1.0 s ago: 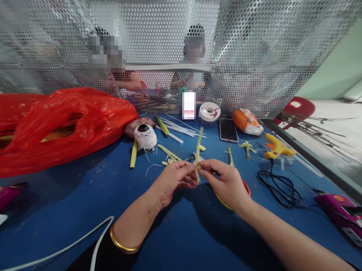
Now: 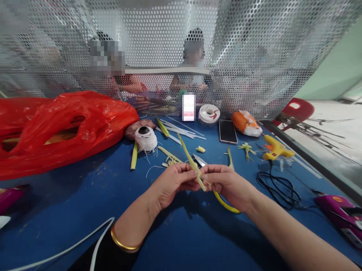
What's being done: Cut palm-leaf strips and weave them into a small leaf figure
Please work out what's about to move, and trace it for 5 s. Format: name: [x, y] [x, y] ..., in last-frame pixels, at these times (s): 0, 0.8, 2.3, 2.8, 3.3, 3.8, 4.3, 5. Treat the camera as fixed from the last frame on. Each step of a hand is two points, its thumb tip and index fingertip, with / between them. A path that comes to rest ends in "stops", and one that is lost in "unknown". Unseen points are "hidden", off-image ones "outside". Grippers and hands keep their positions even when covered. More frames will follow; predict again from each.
yellow-green palm-leaf strips: [192, 163] [193, 166] [195, 170] [198, 178] [199, 176] [199, 182] [199, 190] [203, 193]
right hand: [200, 177]/[199, 176] [200, 178]/[198, 182] [200, 172]/[201, 181] [194, 175]/[199, 183] [201, 175]/[197, 179] [196, 182]/[193, 185] [197, 175]/[196, 180] [197, 179]/[192, 184]

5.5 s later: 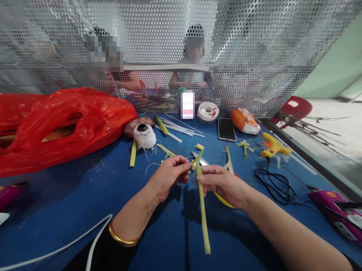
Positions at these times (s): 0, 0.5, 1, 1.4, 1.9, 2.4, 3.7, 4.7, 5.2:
yellow-green palm-leaf strips: [201, 196] [197, 202] [237, 203] [191, 193] [184, 192] [185, 196] [183, 190] [186, 178] [186, 182]
split pale palm-leaf strip: [229, 161] [229, 161] [229, 161] [229, 161] [229, 161] [229, 161] [232, 161] [197, 180] [198, 183]
left hand: [196, 164]/[189, 167] [204, 170]/[195, 174] [187, 158]/[182, 163] [200, 170]/[196, 174] [200, 170]/[195, 173] [203, 171]/[200, 175] [195, 166]/[197, 170] [190, 156]/[192, 158] [194, 160]/[192, 162]
right hand: [196, 177]/[191, 179] [196, 170]/[196, 177] [220, 163]/[222, 173] [198, 164]/[203, 174] [195, 168]/[198, 172] [197, 167]/[202, 171] [232, 153]/[231, 157] [194, 171]/[198, 175] [192, 174]/[195, 177]

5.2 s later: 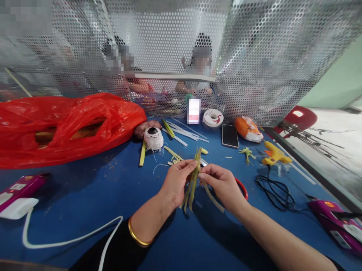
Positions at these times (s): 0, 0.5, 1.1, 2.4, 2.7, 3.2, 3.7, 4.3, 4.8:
yellow-green palm-leaf strips: [192, 181] [196, 182] [199, 184] [197, 184] [201, 181] [199, 169] [189, 162] stops
left hand: [201, 162]/[198, 165] [203, 164]/[200, 167] [208, 166]/[207, 169] [208, 171]/[209, 176] [205, 168]/[212, 176] [203, 170]/[206, 173] [190, 159]/[195, 158] [190, 158]/[193, 158] [187, 157]/[192, 157]
right hand: [198, 175]/[200, 178] [202, 170]/[205, 173] [202, 172]/[207, 167] [204, 171]/[205, 171] [213, 161]/[213, 164] [215, 157]/[215, 156] [202, 177]/[198, 177] [199, 180]/[198, 184] [198, 181]/[199, 187]

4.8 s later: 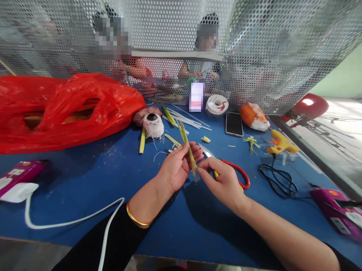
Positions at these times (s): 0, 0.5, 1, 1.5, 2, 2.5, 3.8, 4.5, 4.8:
right hand: [200, 169]/[200, 174] [190, 181]/[198, 171] [190, 178]/[199, 172] [194, 172]/[200, 172] [194, 171]/[202, 172] [196, 174]/[199, 174] [196, 172]/[199, 171] [197, 171]/[196, 170] [202, 167]/[199, 170]

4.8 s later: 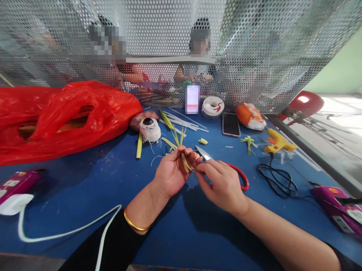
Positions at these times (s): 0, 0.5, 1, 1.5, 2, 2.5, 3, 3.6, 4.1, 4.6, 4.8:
left hand: [182, 149]/[182, 150] [186, 146]/[187, 149] [191, 149]/[193, 154] [190, 149]/[195, 151] [187, 148]/[191, 148] [182, 149]/[185, 149] [187, 152]/[191, 151] [187, 151]/[189, 152] [186, 151]/[189, 153] [181, 145]/[191, 152] [196, 151]/[195, 151]
right hand: [199, 170]/[196, 173] [202, 166]/[201, 173] [210, 160]/[207, 164] [208, 164]/[207, 169] [214, 159]/[214, 164] [234, 146]/[232, 149] [203, 167]/[205, 174] [193, 171]/[193, 177] [190, 175]/[188, 179] [196, 172]/[198, 182] [196, 173]/[198, 183]

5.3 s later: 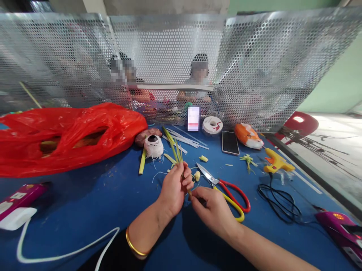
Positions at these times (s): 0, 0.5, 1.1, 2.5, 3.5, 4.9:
yellow-green palm-leaf strips: [181, 165] [181, 171] [204, 177] [199, 183] [197, 182] [126, 164]
left hand: [185, 159]/[187, 166] [184, 158]/[186, 164] [202, 180]/[202, 189] [200, 178]/[198, 193] [197, 180]/[198, 189] [132, 151]/[135, 151]
right hand: [195, 197]/[194, 207] [191, 201]/[191, 211] [205, 176]/[206, 173] [201, 181]/[203, 182] [201, 180]/[202, 178] [194, 194]/[190, 188]

